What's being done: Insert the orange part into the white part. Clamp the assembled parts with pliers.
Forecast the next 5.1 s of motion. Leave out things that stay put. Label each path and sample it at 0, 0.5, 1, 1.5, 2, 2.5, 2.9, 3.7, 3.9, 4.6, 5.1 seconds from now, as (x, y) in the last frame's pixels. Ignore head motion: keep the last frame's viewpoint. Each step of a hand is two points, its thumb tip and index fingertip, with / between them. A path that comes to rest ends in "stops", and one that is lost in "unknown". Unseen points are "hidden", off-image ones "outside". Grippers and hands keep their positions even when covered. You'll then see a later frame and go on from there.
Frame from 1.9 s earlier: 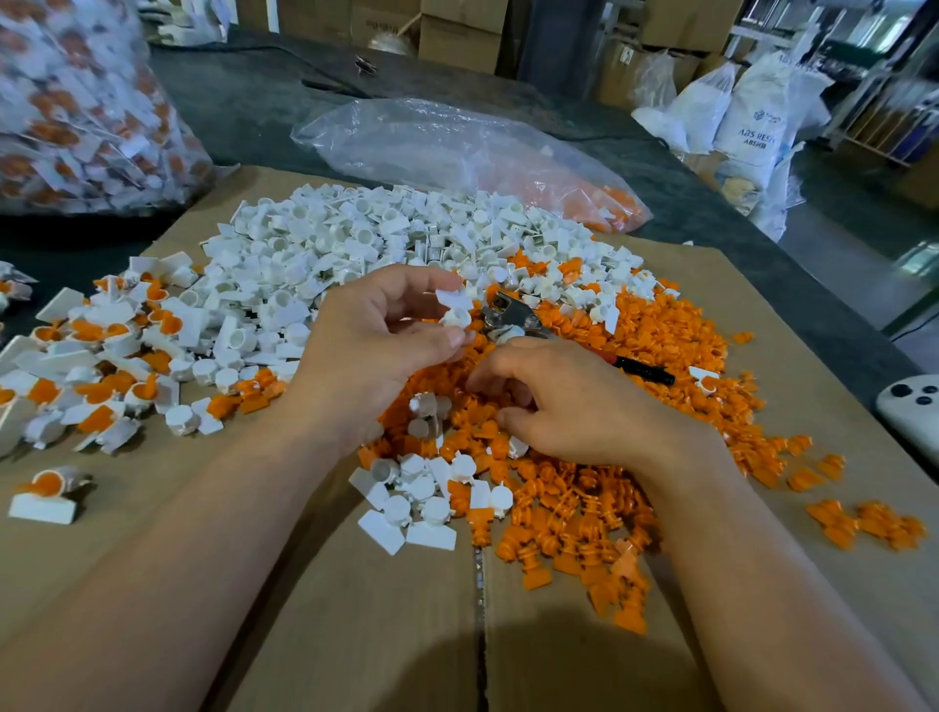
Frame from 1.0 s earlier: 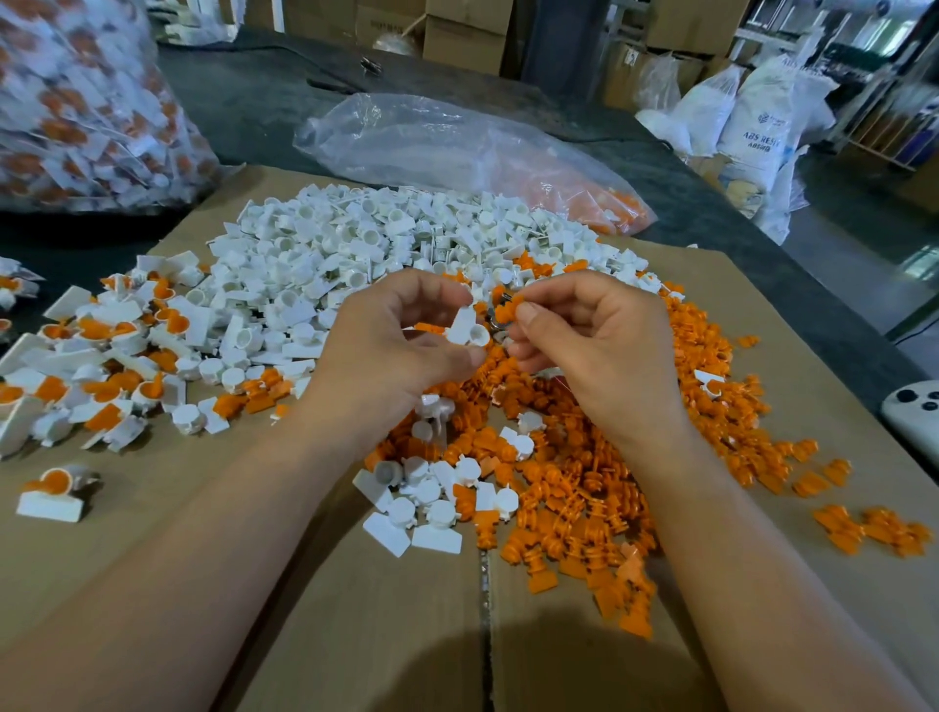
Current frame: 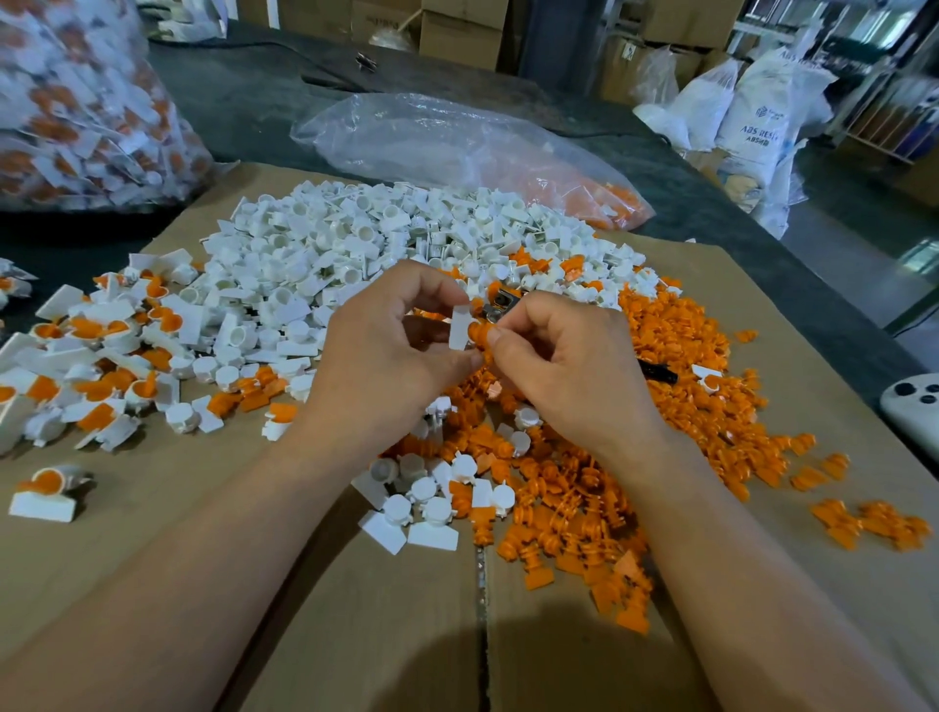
pliers with cloth-wrapped handle: (560, 344) (560, 344) (560, 344) (560, 344) (560, 344) (560, 344) (560, 344) (560, 344) (560, 344) (560, 354) (589, 282)
white plastic part: (461, 327) (458, 312) (471, 328) (463, 323) (450, 319) (454, 325) (447, 320) (447, 317) (443, 311) (440, 303) (428, 284)
orange plastic part: (480, 333) (476, 325) (483, 337) (477, 331) (471, 332) (472, 336) (466, 329) (467, 325) (462, 318) (457, 309) (447, 287)
left hand: (489, 353)/(478, 305) (469, 330)/(474, 292) (477, 341)/(485, 319) (472, 341)/(473, 327) (462, 344)/(454, 334) (465, 353)/(464, 345) (461, 343)/(455, 337) (462, 339)/(452, 334) (456, 332)/(447, 329) (458, 318)/(445, 314) (445, 296)/(437, 291)
right hand: (483, 325)/(488, 347) (478, 325)/(491, 348) (488, 336)/(502, 358) (479, 331)/(487, 354) (460, 346)/(454, 297) (464, 345)/(461, 302) (468, 348)/(467, 274) (475, 339)/(480, 277) (550, 325)/(566, 285) (538, 384)/(563, 318) (595, 319)/(604, 322)

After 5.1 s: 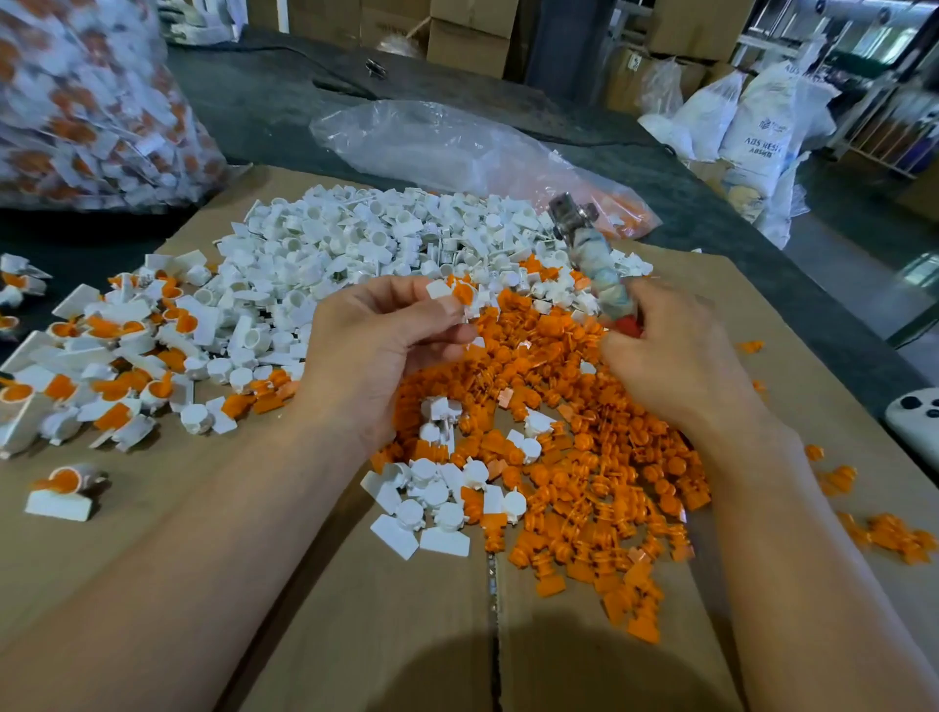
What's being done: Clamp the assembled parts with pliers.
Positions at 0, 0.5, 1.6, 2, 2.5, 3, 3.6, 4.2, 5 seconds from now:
pliers with cloth-wrapped handle: (610, 294) (552, 327) (532, 340) (527, 345) (517, 350) (573, 329) (564, 357) stops
white plastic part: (443, 291) (432, 272) (426, 268) (421, 272) (417, 273) (441, 304) (482, 325) (489, 343) (423, 289)
orange plastic part: (462, 294) (452, 272) (447, 266) (440, 270) (438, 273) (446, 283) (478, 311) (491, 327) (420, 273)
left hand: (460, 302)/(452, 297) (451, 279)/(439, 276) (443, 276)/(438, 274) (439, 283)/(438, 279) (437, 288)/(425, 274) (448, 288)/(448, 289) (467, 310)/(479, 315) (488, 327)/(493, 331) (423, 288)/(422, 279)
right hand: (605, 328)/(616, 332) (515, 334)/(543, 337) (496, 356)/(513, 349) (500, 360)/(517, 358) (482, 364)/(511, 358) (533, 343)/(575, 332) (518, 372)/(562, 333) (513, 379)/(562, 354) (511, 377)/(557, 350)

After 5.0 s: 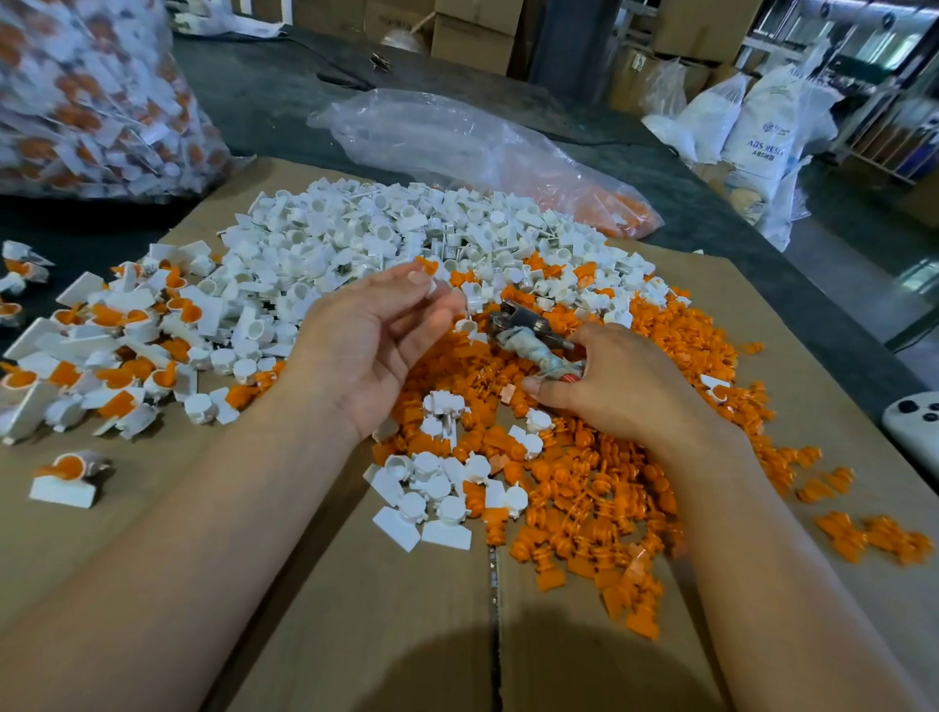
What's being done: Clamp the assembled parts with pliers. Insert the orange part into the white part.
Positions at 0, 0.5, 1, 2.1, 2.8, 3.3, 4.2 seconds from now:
white plastic part: hidden hidden hidden hidden (455, 323) (454, 313) (490, 328)
right hand: (513, 374)/(559, 348) (513, 374)/(558, 338) (512, 377)/(556, 342) (511, 373)/(563, 324) (518, 363)/(558, 319) (467, 340)/(458, 305) (509, 310)/(515, 300)

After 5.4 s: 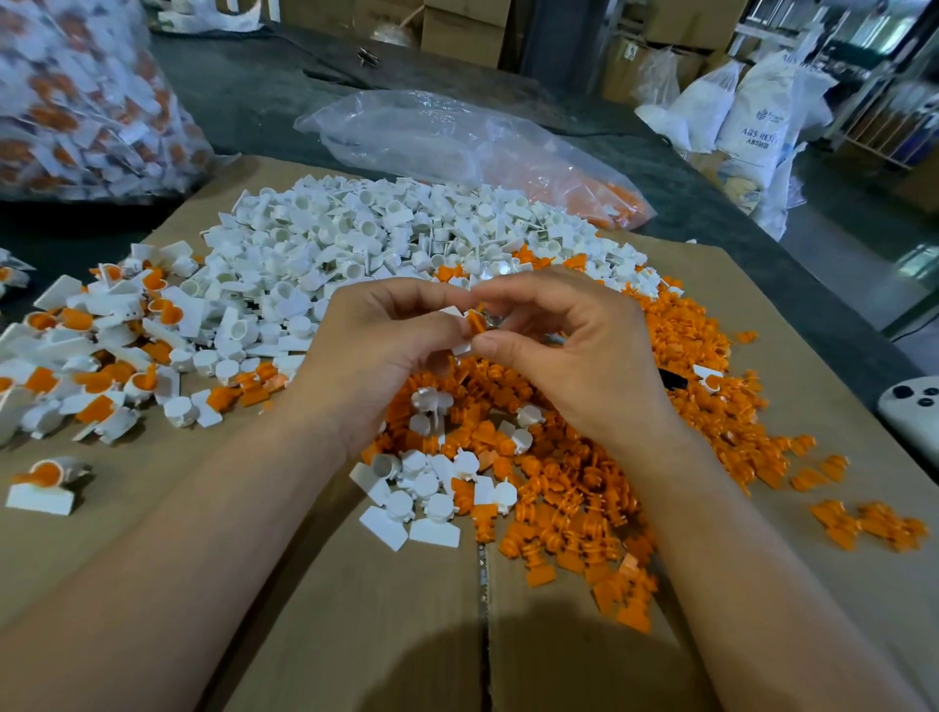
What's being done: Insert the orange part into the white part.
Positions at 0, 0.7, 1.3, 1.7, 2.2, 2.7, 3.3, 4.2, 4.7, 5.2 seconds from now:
left hand: (469, 330)/(488, 311) (477, 346)/(470, 326) (467, 342)/(457, 330) (470, 348)/(456, 334) (473, 349)/(453, 332) (476, 336)/(464, 328) (476, 338)/(466, 328) (475, 338)/(463, 328) stops
right hand: (464, 339)/(462, 280) (470, 339)/(463, 293) (466, 347)/(465, 279) (474, 347)/(467, 283) (480, 345)/(471, 299) (477, 344)/(477, 296) (473, 343)/(475, 288) (472, 353)/(482, 289) (470, 356)/(471, 299) (544, 398)/(564, 331)

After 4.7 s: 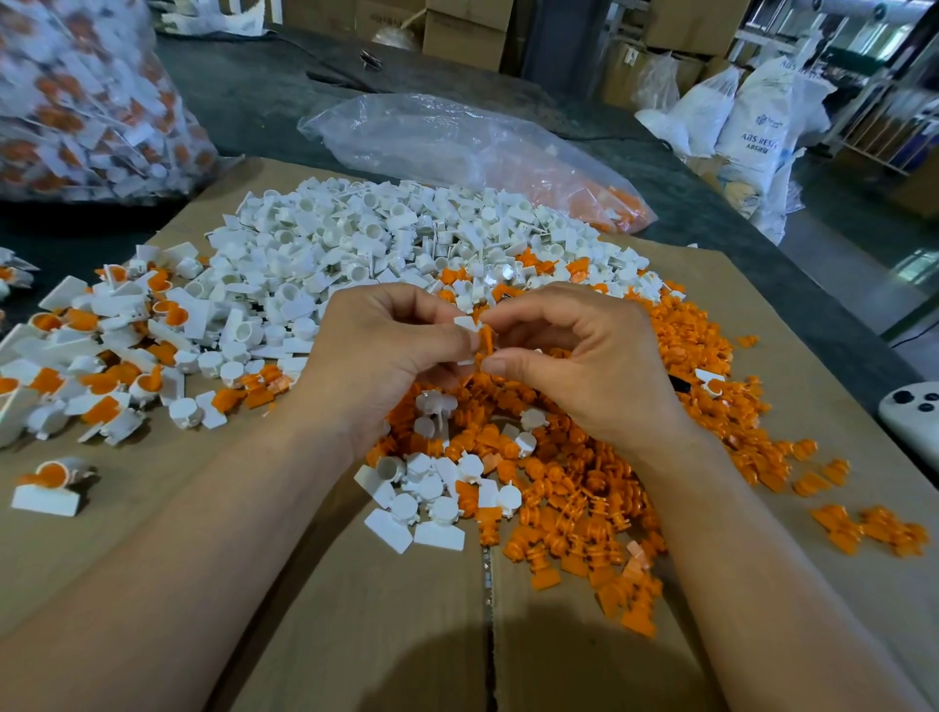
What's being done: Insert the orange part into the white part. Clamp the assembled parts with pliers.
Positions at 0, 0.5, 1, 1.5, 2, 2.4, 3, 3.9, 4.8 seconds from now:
pliers with cloth-wrapped handle: (560, 352) (560, 352) (578, 346) (594, 275) (538, 302) (516, 323) (517, 326) (515, 332) (554, 284)
white plastic part: (468, 327) (465, 328) (459, 310) (433, 272) (412, 252) (404, 249) (403, 251) (401, 259) (475, 330)
orange plastic part: (487, 339) (482, 337) (476, 317) (454, 276) (435, 251) (425, 250) (424, 250) (422, 261) hidden
left hand: (479, 344)/(470, 335) (474, 345)/(463, 336) (467, 326)/(454, 316) (454, 288)/(445, 281) (434, 267)/(422, 256) (425, 262)/(409, 251) (429, 260)/(409, 250) (425, 270)/(409, 257) (469, 328)/(478, 301)
right hand: (475, 359)/(477, 302) (547, 400)/(567, 334) (566, 373)/(576, 307) (568, 306)/(585, 308) (506, 322)/(523, 322) (485, 339)/(491, 311) (486, 341)/(492, 306) (488, 353)/(500, 338) (502, 319)/(511, 305)

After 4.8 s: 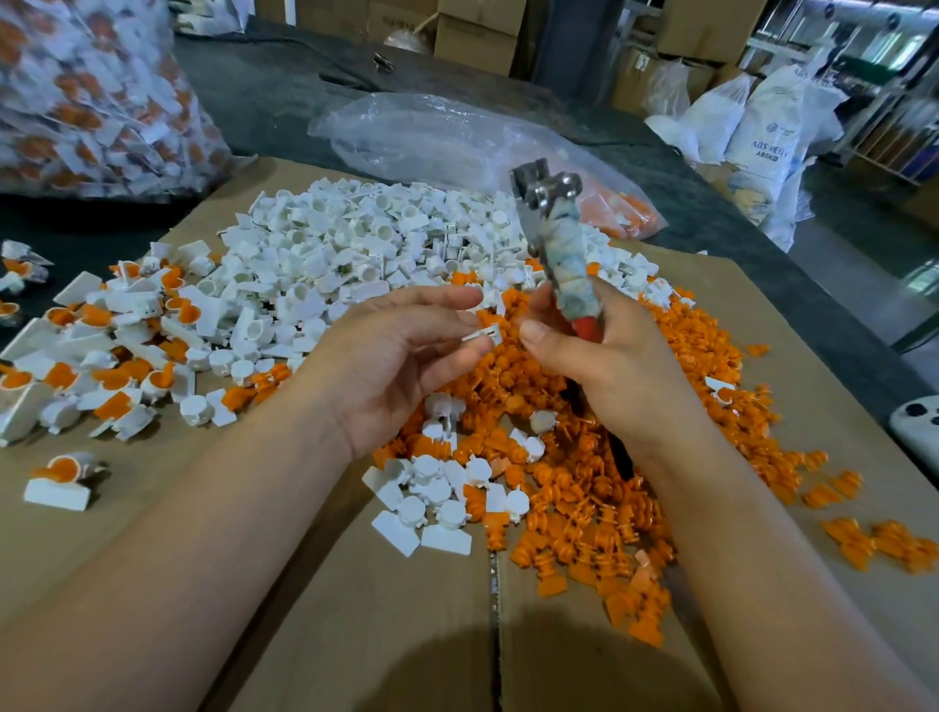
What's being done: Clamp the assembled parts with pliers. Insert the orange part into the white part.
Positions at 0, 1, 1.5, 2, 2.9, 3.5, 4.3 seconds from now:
pliers with cloth-wrapped handle: (572, 294) (578, 293) (594, 289) (594, 290) (593, 289) (588, 339) (586, 344)
white plastic part: (486, 335) (512, 339) (483, 288) (459, 274) (388, 225) (468, 278) (515, 330)
orange plastic part: hidden (509, 321) (480, 274) (458, 260) (384, 209) (464, 260) (514, 310)
left hand: (479, 332)/(489, 306) (484, 356)/(516, 326) (470, 306)/(484, 285) (449, 289)/(448, 255) (379, 231)/(369, 208) (446, 282)/(454, 264) (499, 334)/(496, 300)
right hand: (512, 324)/(522, 311) (512, 333)/(521, 302) (536, 324)/(533, 290) (537, 326)/(533, 293) (528, 318)/(532, 295) (538, 367)/(583, 309) (494, 345)/(503, 281)

